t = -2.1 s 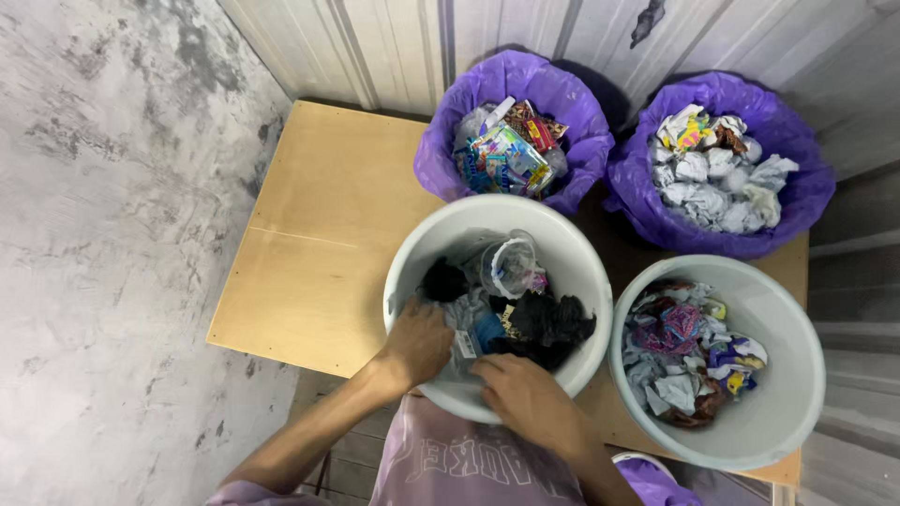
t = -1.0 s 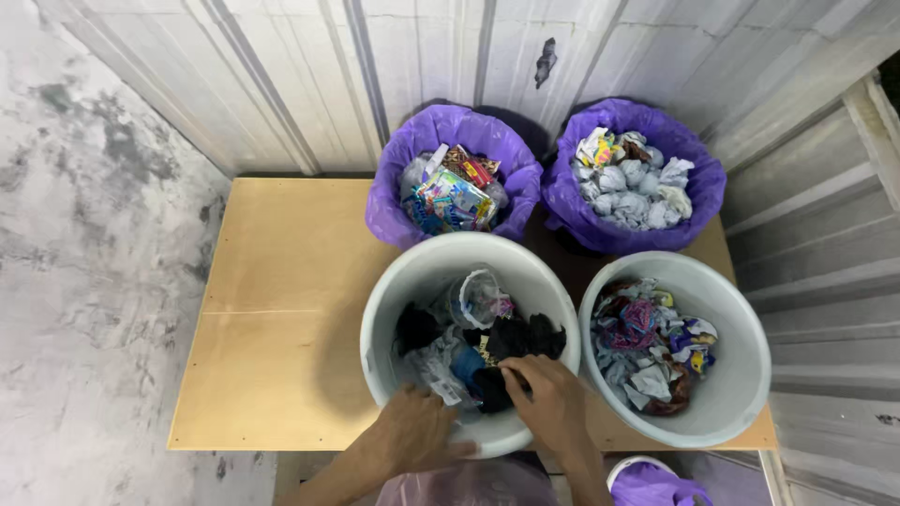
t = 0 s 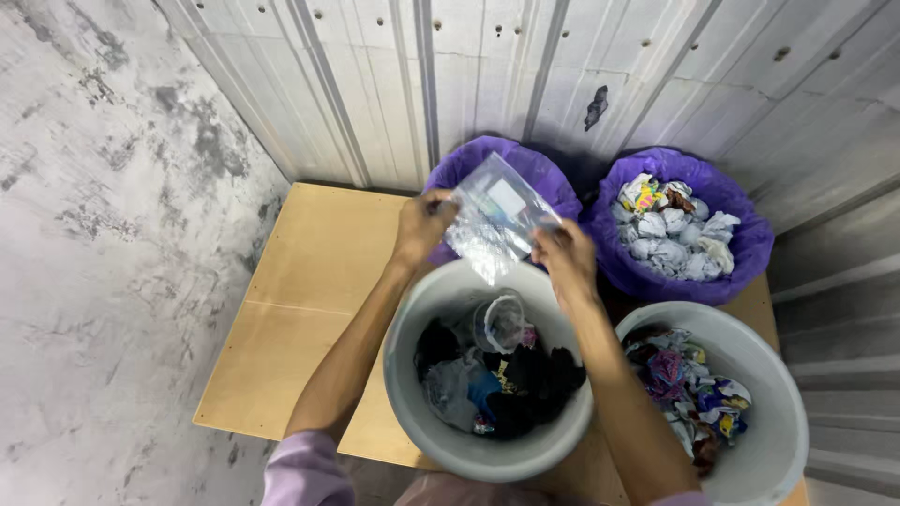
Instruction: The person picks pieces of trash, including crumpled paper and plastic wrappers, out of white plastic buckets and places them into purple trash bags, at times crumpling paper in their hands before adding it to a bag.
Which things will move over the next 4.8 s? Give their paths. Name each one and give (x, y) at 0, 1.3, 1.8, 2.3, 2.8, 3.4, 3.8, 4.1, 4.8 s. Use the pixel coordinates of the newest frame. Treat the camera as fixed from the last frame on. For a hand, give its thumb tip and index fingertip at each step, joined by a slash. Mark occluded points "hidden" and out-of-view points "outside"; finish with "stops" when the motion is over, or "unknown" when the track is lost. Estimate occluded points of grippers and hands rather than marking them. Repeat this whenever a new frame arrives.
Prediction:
purple, yellow and white wrapper: (724, 408) (724, 408) (724, 408) (715, 412) (707, 415) (736, 402) (736, 386) (711, 383) (695, 430)
left hand: (457, 201)/(458, 193) (635, 354)/(634, 335) (616, 395)/(617, 371) (603, 399)/(620, 359) (608, 405)/(617, 360) (701, 431)/(688, 362) (665, 403)/(665, 357) (653, 393)/(656, 352) (660, 446)/(654, 402)
right hand: (537, 229)/(539, 218) (687, 336)/(682, 324) (673, 399)/(659, 365) (673, 401)/(656, 386) (684, 412)/(666, 392) (685, 413)/(686, 379) (687, 402)/(704, 358) (676, 404)/(675, 358) (653, 376)/(629, 354)

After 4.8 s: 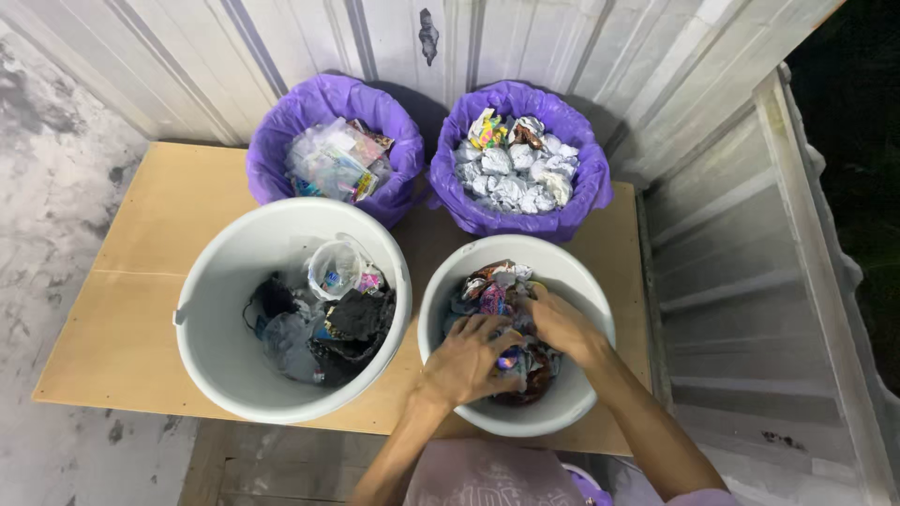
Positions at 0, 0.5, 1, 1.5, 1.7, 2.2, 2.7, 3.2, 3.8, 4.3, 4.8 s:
small white paper ball: hidden (534, 295) (539, 233) (545, 168) (525, 173) (524, 163) stops
yellow and white wrapper: (536, 288) (536, 288) (536, 288) (536, 288) (536, 288) (536, 288) (536, 288) (542, 289) (545, 318) (533, 345) (563, 319)
left hand: (516, 384)/(515, 343) (510, 353)/(508, 308) (540, 319)/(540, 268) (509, 357)/(516, 318) (495, 356)/(501, 328) (496, 350)/(499, 322) (519, 318)/(525, 309) (519, 327)/(533, 302) (550, 347)/(543, 310) (550, 337)/(543, 332) (558, 338)/(559, 297)
right hand: (537, 321)/(515, 301) (538, 296)/(526, 285) (549, 308)/(523, 287) (538, 162)/(538, 153) (515, 170)/(515, 156) (547, 278)/(537, 272) (557, 324)/(550, 317) (576, 320)/(568, 313) (546, 322)/(542, 293) (545, 341)/(511, 325) (539, 324)/(532, 304)

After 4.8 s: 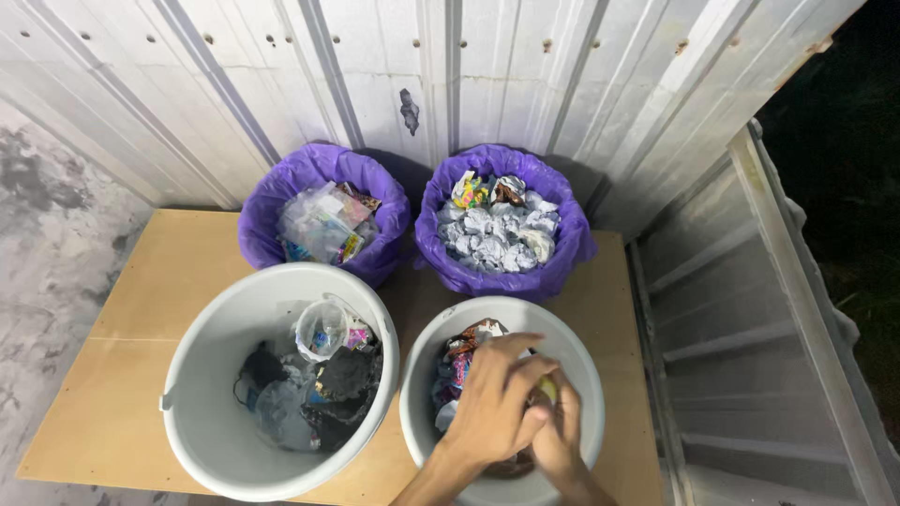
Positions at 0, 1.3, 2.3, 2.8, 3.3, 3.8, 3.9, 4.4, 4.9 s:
yellow and white wrapper: (546, 389) (529, 199) (539, 194) stops
orange-brown and white wrapper: (477, 335) (473, 346) (484, 368) (528, 355) (557, 381) (562, 393) (565, 395) (522, 264) (454, 210)
left hand: (544, 407)/(544, 362) (491, 414)/(488, 384) (463, 391)/(471, 375) (498, 413)/(511, 374) (519, 438)/(530, 437) (470, 401)/(466, 378) (472, 407)/(466, 384) (481, 413)/(467, 388) (477, 402)/(465, 380)
right hand: (532, 385)/(524, 363) (521, 216)/(520, 188) (503, 408)/(497, 370) (561, 367)/(539, 346) (579, 357)/(561, 353) (578, 356)/(552, 357) (584, 354)/(555, 370) (536, 271)/(534, 248) (461, 210)/(452, 194)

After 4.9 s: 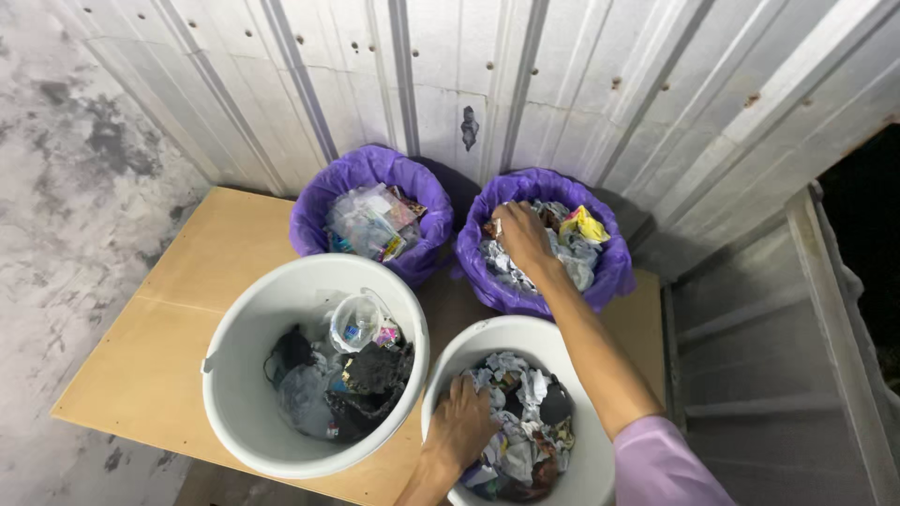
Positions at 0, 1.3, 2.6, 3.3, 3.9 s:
purple, yellow and white wrapper: (478, 475) hidden hidden hidden (497, 410)
pink and blue wrapper: hidden (528, 398) (583, 311) (542, 214) (546, 206)
left hand: (489, 421)/(480, 397) (532, 401)/(539, 375) (519, 392)/(521, 360) (475, 463)/(485, 423) (499, 441)/(497, 389)
right hand: (500, 229)/(493, 212) (561, 385)/(543, 351) (595, 315)/(594, 290) (539, 227)/(538, 205) (565, 255)/(563, 225)

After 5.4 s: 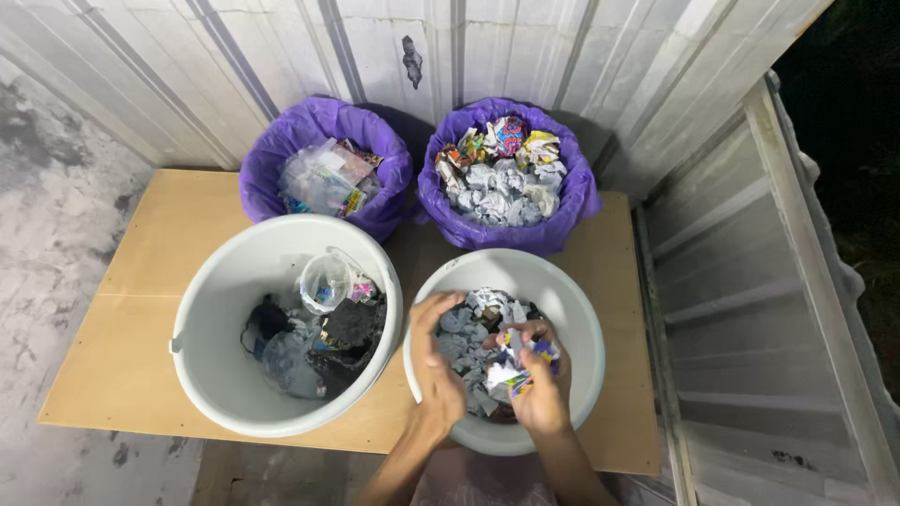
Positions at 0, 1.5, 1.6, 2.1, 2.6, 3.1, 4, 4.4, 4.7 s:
purple, yellow and white wrapper: (522, 360) (545, 157) (537, 168) (534, 182) (538, 169) stops
large brown and white wrapper: (517, 394) (517, 394) (517, 394) (517, 394) (518, 393) (499, 354) (519, 387) (521, 365) (527, 394)
left hand: (433, 357)/(453, 299) (492, 381)/(485, 365) (494, 380)/(488, 364) (495, 383)/(484, 370) (493, 388)/(493, 371) (479, 379)/(478, 357) (548, 396)/(545, 364) (517, 370)/(528, 347) (548, 370)/(554, 375)
right hand: (522, 355)/(524, 343) (544, 173)/(552, 141) (535, 180)/(542, 154) (532, 187)/(527, 183) (557, 209)/(550, 199) (532, 346)/(524, 323) (565, 370)/(519, 324) (525, 364)/(524, 326) (524, 355)/(523, 327)

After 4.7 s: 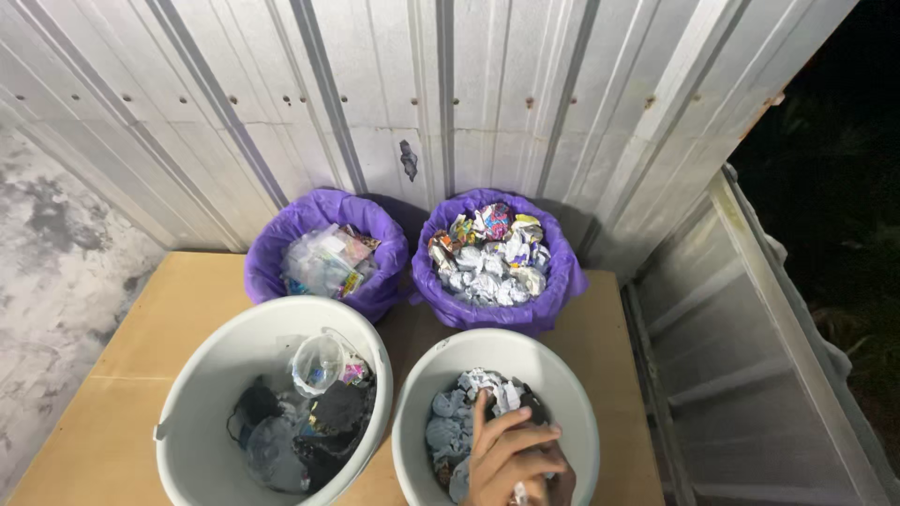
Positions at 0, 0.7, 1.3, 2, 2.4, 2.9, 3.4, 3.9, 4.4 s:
large brown and white wrapper: (523, 485) (528, 451) (521, 470) (509, 442) (508, 373) (451, 233) (453, 243) (454, 236) (454, 236)
left hand: (543, 456)/(550, 463) (551, 466)/(560, 426) (521, 455)/(530, 446) (497, 439)/(511, 432) (494, 421)/(477, 379) (494, 464)/(490, 431) (491, 483)/(483, 456) (492, 487)/(483, 468) (488, 496)/(488, 483)
right hand: (521, 440)/(520, 409) (548, 421)/(533, 398) (606, 465)/(547, 379) (526, 454)/(512, 408) (525, 387)/(522, 356) (448, 234)/(447, 212) (447, 251)/(451, 234) (493, 269)/(489, 250) (522, 478)/(519, 443)

